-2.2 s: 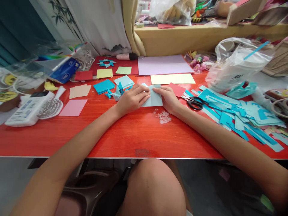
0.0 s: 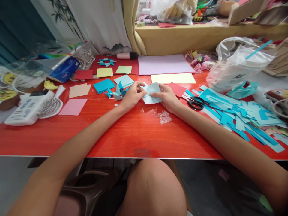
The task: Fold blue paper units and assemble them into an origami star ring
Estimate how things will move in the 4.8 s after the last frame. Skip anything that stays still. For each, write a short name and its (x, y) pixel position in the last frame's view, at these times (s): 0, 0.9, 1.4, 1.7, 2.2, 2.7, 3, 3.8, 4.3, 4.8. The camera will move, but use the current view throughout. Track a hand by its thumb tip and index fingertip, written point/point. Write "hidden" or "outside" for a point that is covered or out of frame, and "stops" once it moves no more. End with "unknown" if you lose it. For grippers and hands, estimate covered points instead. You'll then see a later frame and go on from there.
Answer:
light blue folded paper unit: (153, 94) (151, 96) (152, 98) (152, 98) (152, 101) (151, 104) (151, 104) (150, 104) (151, 87) (151, 94)
left hand: (146, 92)/(145, 87) (145, 90)/(145, 94) (145, 90)/(144, 93) (146, 87)/(146, 94) (147, 91)/(146, 96) (148, 93)/(146, 98) (149, 98)/(143, 100) (148, 94)/(147, 96) (143, 85)/(142, 87) (148, 92)/(146, 93)
right hand: (150, 93)/(150, 89) (154, 89)/(148, 87) (156, 89)/(148, 90) (157, 90)/(148, 89) (152, 89)/(148, 91) (149, 96)/(148, 98) (149, 96)/(149, 97) (148, 97)/(149, 99) (155, 84)/(152, 84) (152, 91)/(150, 89)

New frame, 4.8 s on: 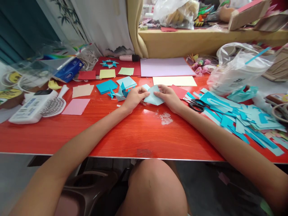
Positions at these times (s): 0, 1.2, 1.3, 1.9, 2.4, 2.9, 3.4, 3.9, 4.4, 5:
light blue folded paper unit: (153, 96) (151, 98) (151, 98) (152, 103) (150, 91) (155, 87) (152, 93) stops
left hand: (151, 93)/(148, 95) (148, 89)/(145, 94) (148, 90)/(144, 95) (150, 94)/(147, 98) (143, 84)/(140, 90) (152, 93)/(149, 97) (149, 91)/(148, 88) (148, 92)/(151, 90) (147, 92)/(149, 88) (148, 89)/(149, 90)
right hand: (154, 93)/(152, 90) (157, 93)/(149, 92) (157, 93)/(149, 94) (150, 96)/(154, 102) (160, 85)/(160, 90) (154, 92)/(154, 98) (155, 90)/(153, 93) (156, 91)/(153, 91) stops

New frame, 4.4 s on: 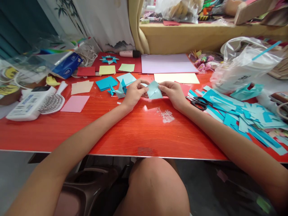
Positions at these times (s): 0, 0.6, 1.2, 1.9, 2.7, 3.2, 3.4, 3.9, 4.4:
light blue folded paper unit: (154, 91) (155, 91) (155, 96) (155, 98) (153, 98) (153, 99) (152, 101) (153, 105) (152, 92)
left hand: (149, 89)/(150, 85) (149, 85)/(151, 86) (153, 92)/(151, 91) (153, 93)/(153, 92) (152, 91)/(152, 91) (151, 91)/(151, 93) (152, 92)/(152, 94) (153, 93)/(150, 98) (150, 90)/(149, 89)
right hand: (158, 86)/(157, 88) (159, 87)/(156, 86) (157, 87)/(154, 88) (156, 88)/(154, 87) (154, 91)/(153, 94) (151, 94)/(154, 98) (151, 96)/(157, 99) (151, 101)/(159, 102) (154, 92)/(152, 92)

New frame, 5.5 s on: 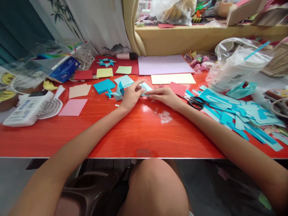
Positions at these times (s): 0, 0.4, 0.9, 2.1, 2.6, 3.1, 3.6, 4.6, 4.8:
light blue folded paper unit: (145, 92) (149, 96) (148, 94) (150, 92) (150, 91) (150, 92) (149, 91) (150, 94) (151, 94)
left hand: (144, 89)/(146, 81) (149, 92)/(151, 86) (148, 92)/(148, 90) (148, 92)/(146, 94) (145, 91)/(147, 93) (148, 92)/(147, 90) (147, 91)/(151, 89) (150, 94)/(151, 91) (150, 96)/(150, 89)
right hand: (150, 97)/(145, 94) (151, 91)/(153, 93) (152, 90)/(155, 90) (151, 90)/(152, 91) (152, 91)/(152, 91) (154, 90)/(155, 88) (155, 91)/(154, 88) (153, 92)/(155, 88) (154, 89)/(154, 87)

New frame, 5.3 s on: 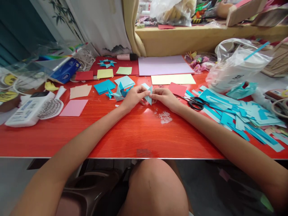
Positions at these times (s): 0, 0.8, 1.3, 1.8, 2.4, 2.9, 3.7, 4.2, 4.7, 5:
light blue folded paper unit: (149, 96) (151, 96) (147, 92) (147, 90) (148, 90) (149, 90) (148, 90) (148, 94) (148, 98) (147, 99)
left hand: (151, 92)/(148, 94) (153, 98)/(157, 88) (150, 93)/(153, 92) (150, 91)/(151, 90) (147, 89)/(151, 88) (147, 87)/(147, 93) (146, 86)/(144, 95) (147, 92)/(144, 97) (149, 93)/(147, 98) (149, 94)/(145, 99)
right hand: (149, 95)/(152, 100) (151, 91)/(151, 96) (151, 92)/(147, 94) (148, 92)/(147, 98) (150, 93)/(150, 97) (150, 92)/(151, 95) (150, 92)/(152, 96) (149, 94)/(150, 99) (147, 100)/(149, 103) (146, 101)/(151, 105)

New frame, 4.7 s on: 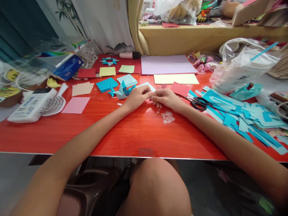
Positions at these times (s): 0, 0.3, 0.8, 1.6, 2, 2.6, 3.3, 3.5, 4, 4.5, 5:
light blue folded paper unit: (151, 97) (150, 97) (151, 89) (135, 69) hidden hidden hidden hidden hidden hidden hidden
light blue paper square: (148, 86) (148, 86) (148, 86) (148, 86) (149, 86) (152, 91) (160, 82) (160, 81) (156, 82) stops
left hand: (152, 92)/(149, 97) (152, 93)/(148, 98) (149, 89)/(152, 90) (128, 74)/(135, 64) (147, 94)/(145, 84) (146, 97)/(148, 98) (151, 86)/(152, 91) (151, 86)/(150, 89) (153, 90)/(150, 81) (153, 88)/(150, 80) (153, 88)/(149, 85)
right hand: (150, 98)/(152, 102) (149, 100)/(154, 104) (154, 90)/(155, 95) (158, 85)/(159, 88) (157, 88)/(157, 89) (164, 80)/(163, 87) (161, 84)/(157, 84) (161, 82)/(155, 84) (158, 85)/(156, 85) (159, 85)/(157, 87) (158, 86)/(157, 87)

